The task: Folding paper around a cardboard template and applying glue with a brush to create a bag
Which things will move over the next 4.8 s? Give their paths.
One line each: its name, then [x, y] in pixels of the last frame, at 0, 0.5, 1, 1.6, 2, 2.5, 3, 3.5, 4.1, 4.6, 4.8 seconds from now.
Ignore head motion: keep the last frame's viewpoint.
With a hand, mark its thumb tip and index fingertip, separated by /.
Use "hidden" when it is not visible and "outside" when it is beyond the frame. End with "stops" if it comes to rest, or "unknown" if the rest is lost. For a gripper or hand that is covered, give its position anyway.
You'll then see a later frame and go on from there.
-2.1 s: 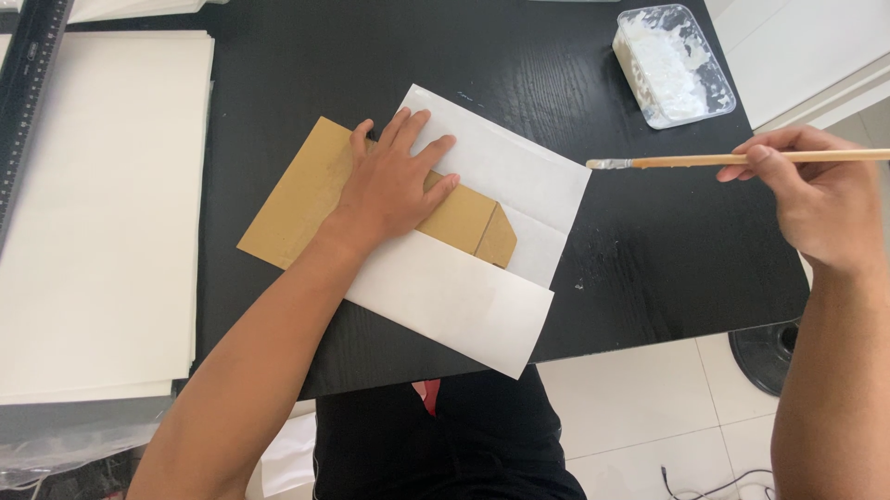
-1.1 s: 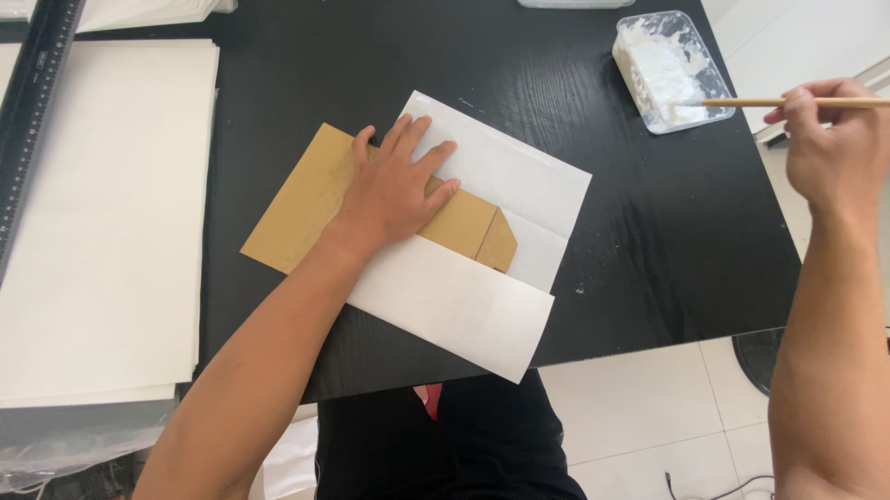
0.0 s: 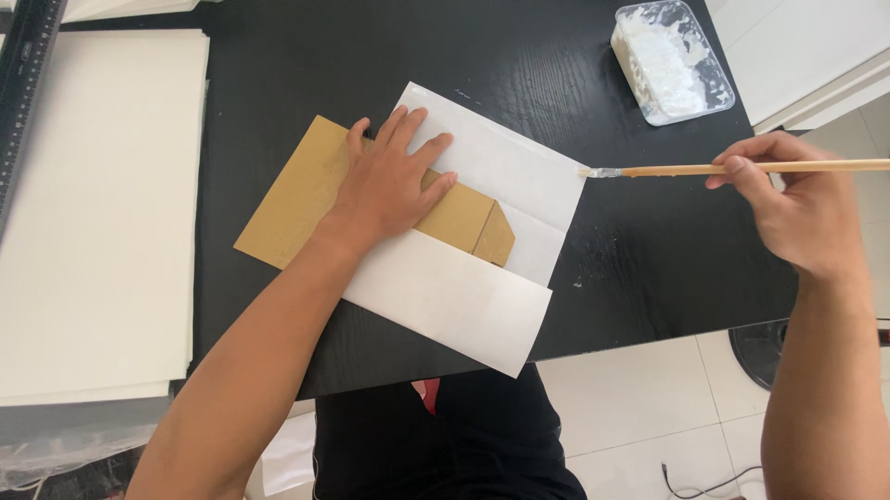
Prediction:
long wooden glue brush: [751, 168] [770, 150] [833, 64] [752, 111] [740, 138] [819, 41] [795, 8] [797, 6] [798, 2] [648, 54] [591, 58]
right hand: [725, 155]/[718, 165] [746, 135]/[741, 145] [802, 54]/[801, 59] [744, 90]/[731, 126] [705, 132]/[696, 159] [801, 34]/[800, 40] [763, 4]/[759, 23] [760, 15]/[756, 24] outside [597, 49]/[594, 60] [544, 56]/[547, 67]

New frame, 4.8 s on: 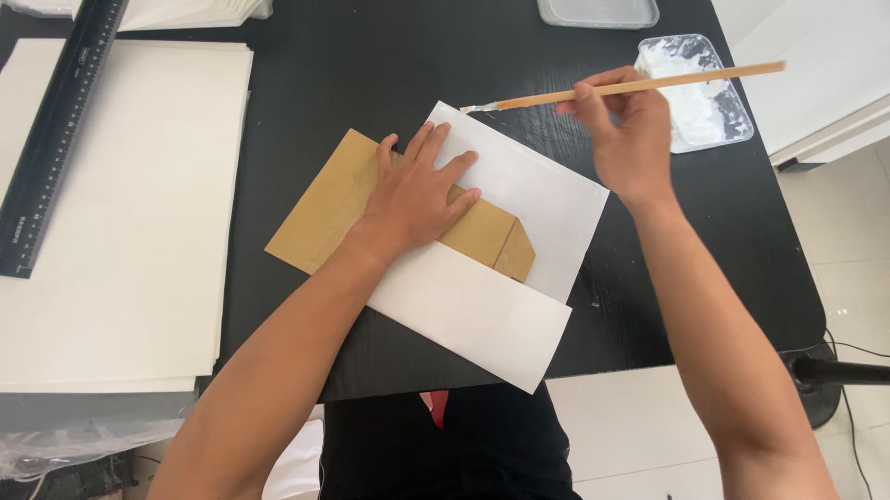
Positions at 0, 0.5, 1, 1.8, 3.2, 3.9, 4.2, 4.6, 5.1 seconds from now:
long wooden glue brush: [623, 87] [622, 108] [663, 146] [768, 186] [780, 179] [788, 185] [739, 141] [602, 85] [581, 96]
left hand: [475, 189]/[472, 159] [474, 190]/[472, 160] [478, 191]/[473, 161] [476, 189]/[473, 161] [477, 190]/[473, 160] [476, 190]/[473, 159] [475, 189]/[472, 160] [474, 189]/[456, 144] [476, 190]/[450, 141]
right hand: [577, 83]/[579, 94] [575, 102]/[577, 112] [621, 137]/[619, 139] [726, 184]/[715, 196] [779, 157]/[772, 180] [790, 163]/[774, 193] [717, 113]/[724, 145] [558, 68]/[551, 91] [535, 82]/[523, 115]

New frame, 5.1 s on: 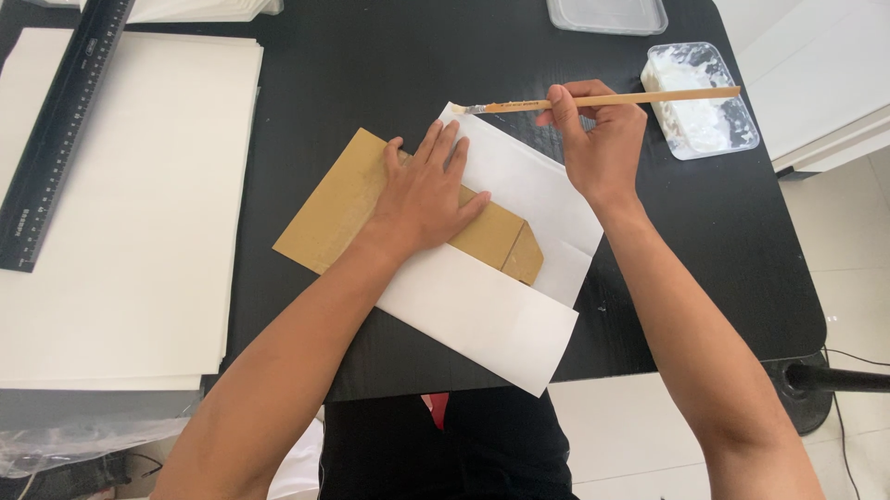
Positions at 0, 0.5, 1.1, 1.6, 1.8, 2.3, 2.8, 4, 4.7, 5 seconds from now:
long wooden glue brush: [598, 100] [590, 94] [591, 99] [598, 99] [615, 112] [600, 102] [683, 143] [753, 169] [759, 185] [735, 166]
right hand: [552, 85]/[538, 117] [543, 79]/[537, 109] [545, 82]/[542, 118] [551, 78]/[540, 117] [569, 94]/[560, 125] [550, 84]/[548, 106] [637, 122]/[624, 141] [727, 145]/[711, 162] [729, 164]/[708, 184] [686, 144]/[667, 162]

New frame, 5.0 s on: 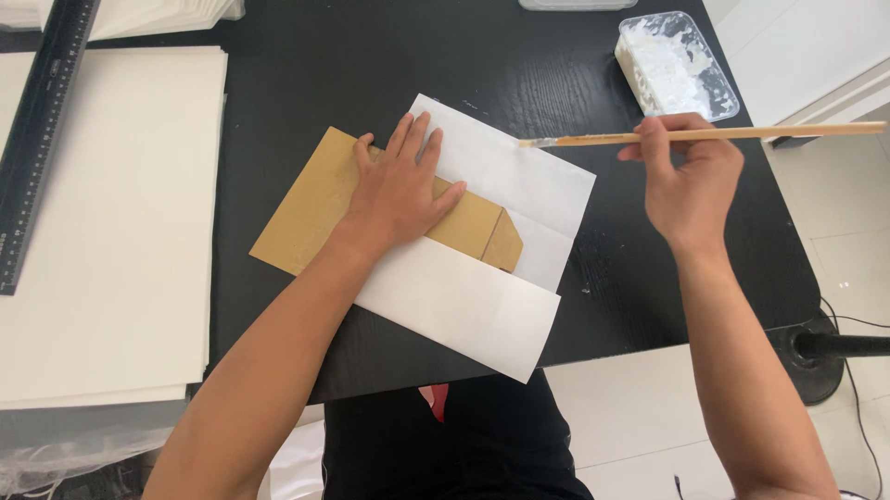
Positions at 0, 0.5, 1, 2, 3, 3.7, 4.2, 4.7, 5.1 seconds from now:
long wooden glue brush: [701, 135] [752, 163] [729, 161] [708, 136] [793, 126] [747, 147] stops
folded white paper sheet: [473, 239] [473, 239] [473, 239] [473, 239] [473, 239] [473, 239] [473, 239] [458, 236] [454, 240]
left hand: [461, 181]/[435, 134] [461, 180]/[435, 134] [462, 183]/[435, 134] [462, 180]/[435, 133] [455, 155]/[448, 154] [368, 322]/[362, 305] [381, 326]/[377, 299] [382, 327]/[377, 300] [383, 331]/[383, 302]
right hand: [652, 116]/[635, 137] [737, 145]/[716, 167] [696, 144]/[682, 166] [662, 123]/[645, 149] [755, 111]/[766, 104] [711, 195]/[733, 175] [629, 250]/[600, 235] [624, 210]/[618, 146] [520, 132]/[524, 137]

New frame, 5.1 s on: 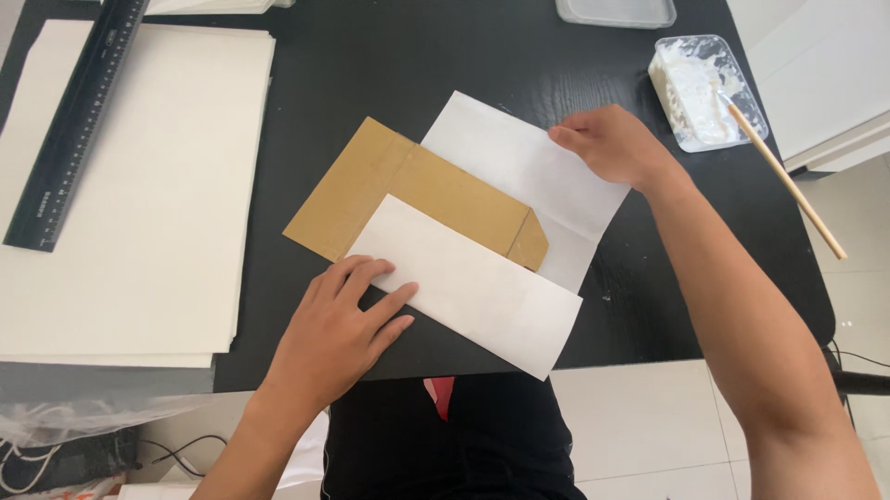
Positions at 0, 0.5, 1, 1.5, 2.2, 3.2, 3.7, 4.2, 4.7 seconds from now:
left hand: [407, 319]/[408, 291] [421, 314]/[426, 296] [450, 301]/[460, 267] [452, 297]/[461, 262] stops
right hand: [553, 137]/[555, 144] [539, 119]/[542, 127] [511, 191]/[506, 202] [492, 228]/[482, 223] [483, 230]/[479, 219] [485, 217]/[485, 219] [488, 221]/[483, 224] stops

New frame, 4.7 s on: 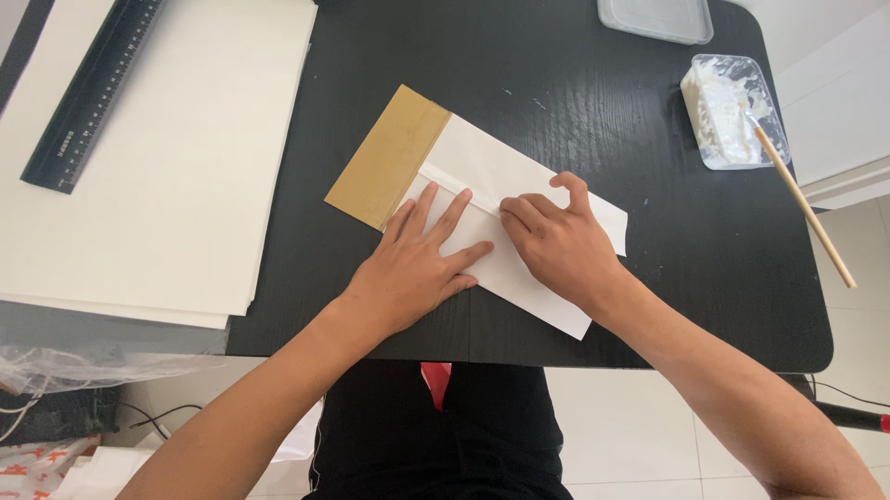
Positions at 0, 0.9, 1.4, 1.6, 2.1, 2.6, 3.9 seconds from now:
folded white paper sheet: [510, 222] [511, 223] [512, 216] [512, 216] [515, 214] [502, 233] [488, 247]
brown cardboard template: [389, 157] [389, 157] [389, 157] [389, 157] [402, 135] [420, 119] [442, 112]
left hand: [478, 282]/[487, 246] [479, 283]/[490, 246] [480, 282]/[489, 245] [480, 281]/[489, 246] [441, 240]/[416, 192] [424, 215]/[407, 168] [448, 174]/[446, 152]
right hand: [518, 220]/[510, 222] [431, 209]/[422, 179] [488, 286]/[520, 217] [539, 316]/[581, 255] [614, 284]/[622, 236] [455, 214]/[448, 163] [486, 174]/[474, 131]

